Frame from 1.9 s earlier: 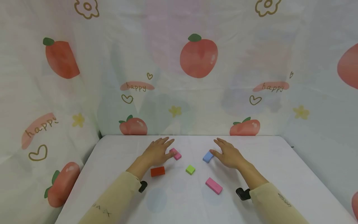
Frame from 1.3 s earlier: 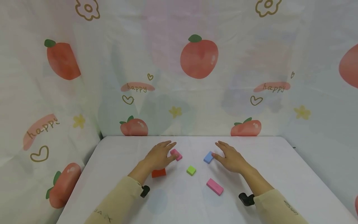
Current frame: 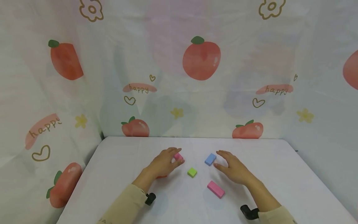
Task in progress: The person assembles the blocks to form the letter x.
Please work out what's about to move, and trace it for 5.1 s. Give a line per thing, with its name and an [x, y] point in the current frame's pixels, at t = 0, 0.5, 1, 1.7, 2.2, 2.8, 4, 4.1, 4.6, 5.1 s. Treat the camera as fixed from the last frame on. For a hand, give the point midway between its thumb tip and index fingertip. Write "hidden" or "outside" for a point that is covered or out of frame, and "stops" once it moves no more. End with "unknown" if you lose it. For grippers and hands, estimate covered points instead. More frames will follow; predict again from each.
right hand: [221, 157] [220, 161] [219, 165] [217, 171] [216, 176] [218, 181] [217, 185] stops

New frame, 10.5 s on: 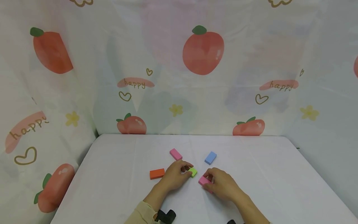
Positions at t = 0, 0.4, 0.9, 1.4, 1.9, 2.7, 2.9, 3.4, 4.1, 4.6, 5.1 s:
right hand: [209, 182] [209, 182] [208, 181] [207, 181] [206, 180] [206, 180] [206, 180] [205, 179] stops

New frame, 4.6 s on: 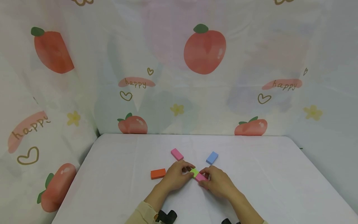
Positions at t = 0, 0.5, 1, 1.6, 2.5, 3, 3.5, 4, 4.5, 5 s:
right hand: [205, 178] [205, 178] [205, 178] [205, 177] [207, 170] [209, 165] [211, 161] [213, 157] [216, 154] [218, 153]

